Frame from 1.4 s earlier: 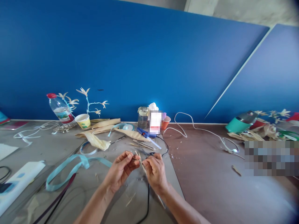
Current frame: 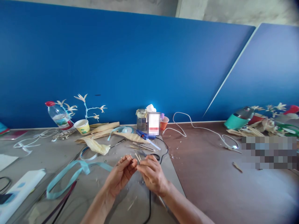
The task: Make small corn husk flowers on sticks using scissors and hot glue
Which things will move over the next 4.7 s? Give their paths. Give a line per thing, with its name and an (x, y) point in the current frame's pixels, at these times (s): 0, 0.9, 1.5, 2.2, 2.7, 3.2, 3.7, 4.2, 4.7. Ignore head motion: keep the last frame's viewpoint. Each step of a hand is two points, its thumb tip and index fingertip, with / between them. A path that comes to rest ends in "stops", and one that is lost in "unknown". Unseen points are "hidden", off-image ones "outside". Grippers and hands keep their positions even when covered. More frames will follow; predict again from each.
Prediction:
small corn husk piece: (133, 159) (134, 161) (140, 165) (140, 165) (141, 166) (141, 167) (140, 165) stops
left hand: (131, 159)/(130, 158) (134, 159)/(133, 162) (141, 166)/(139, 170) (142, 168)/(139, 168) (143, 169)/(140, 168) (142, 167)/(137, 167) (141, 167)/(137, 165) (140, 170)/(139, 167) (141, 171)/(140, 171)
right hand: (141, 169)/(135, 168) (144, 163)/(146, 171) (142, 163)/(143, 169) (140, 162)/(143, 167) (141, 161)/(143, 165) (146, 156)/(141, 163) (141, 164)/(142, 165) (140, 163)/(144, 166) (141, 161)/(145, 167)

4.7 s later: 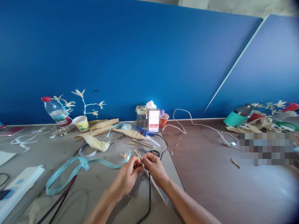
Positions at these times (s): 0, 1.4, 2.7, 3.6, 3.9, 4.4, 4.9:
left hand: (141, 167)/(140, 167) (139, 162)/(138, 165) (137, 160)/(135, 163) (140, 165)/(138, 167) (138, 167)/(138, 169) (138, 168)/(141, 169) (138, 164)/(138, 165)
right hand: (141, 158)/(145, 163) (140, 160)/(138, 158) (141, 170)/(137, 159) (140, 161)/(139, 164) (139, 162)/(137, 164) (140, 162)/(140, 166) (145, 154)/(146, 159)

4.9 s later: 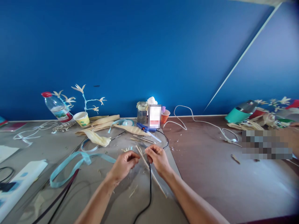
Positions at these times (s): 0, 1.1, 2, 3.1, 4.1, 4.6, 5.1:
small corn husk piece: (139, 157) (133, 153) (135, 154) (140, 157) stops
left hand: (139, 159)/(139, 160) (134, 152)/(134, 161) (136, 153)/(134, 161) (139, 154)/(139, 154) (141, 158)/(138, 152) (140, 161)/(137, 150) (140, 161)/(138, 148)
right hand: (146, 149)/(147, 154) (144, 150)/(147, 155) (139, 157)/(141, 160) (142, 157)/(141, 163) (140, 156)/(141, 161) (143, 154)/(138, 153) (140, 157)/(142, 159)

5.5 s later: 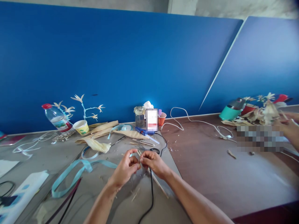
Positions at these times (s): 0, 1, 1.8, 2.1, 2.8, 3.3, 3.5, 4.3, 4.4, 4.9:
small corn husk piece: (139, 160) (139, 161) (139, 161) (139, 158) (139, 158) (139, 158) (139, 158) (138, 155) (141, 155) (126, 151)
left hand: (141, 164)/(138, 152) (140, 165)/(138, 153) (141, 163)/(139, 154) (141, 159)/(141, 163) (138, 160)/(139, 164) (137, 159)/(137, 167) (137, 159)/(139, 164) (137, 156)/(137, 153) (139, 158)/(139, 155) (124, 150)/(124, 150)
right hand: (140, 160)/(141, 162) (140, 163)/(135, 161) (140, 162)/(141, 163) (141, 158)/(141, 159) (142, 157)/(140, 160) (142, 156)/(143, 164) (142, 156)/(144, 164) (144, 151)/(145, 158) stops

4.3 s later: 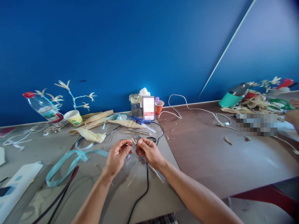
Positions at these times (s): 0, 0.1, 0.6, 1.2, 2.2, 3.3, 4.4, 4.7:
small corn husk piece: (133, 144) (135, 144) (119, 141) (109, 137) (104, 138) (105, 137) (106, 139) (110, 138)
small corn husk flower: (121, 145) (121, 145) (121, 145) (121, 145) (121, 145) (121, 145) (115, 147) (122, 141)
left hand: (131, 146)/(131, 143) (133, 148)/(133, 145) (117, 141)/(116, 140) (111, 139)/(109, 136) (107, 138)/(104, 139) (108, 139)/(105, 140) (108, 139)/(106, 140) (111, 139)/(110, 138)
right hand: (139, 141)/(139, 147) (137, 142)/(138, 149) (138, 142)/(135, 146) (134, 155)/(131, 154) (125, 151)/(125, 152) (127, 151)/(128, 149) (126, 151)/(127, 154) (132, 147)/(133, 147)

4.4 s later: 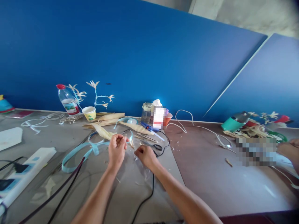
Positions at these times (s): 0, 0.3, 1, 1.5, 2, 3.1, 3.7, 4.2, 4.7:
small corn husk piece: (124, 136) (127, 136) (131, 139) (122, 135) (123, 135) (127, 137) (129, 138) (118, 135) (114, 135)
small corn husk flower: (131, 145) (144, 140) (157, 136) (138, 140) (143, 145) stops
left hand: (126, 137)/(123, 137) (129, 137)/(127, 136) (133, 140)/(132, 137) (124, 136)/(122, 134) (126, 136)/(124, 135) (129, 137)/(128, 137) (131, 142)/(128, 139) (121, 137)/(118, 135) (117, 135)/(114, 134)
right hand: (136, 152)/(136, 155) (144, 149)/(144, 149) (153, 145)/(153, 146) (136, 149)/(135, 152) (159, 144)/(155, 145) (160, 136)/(158, 136) (136, 182)/(131, 184) unknown

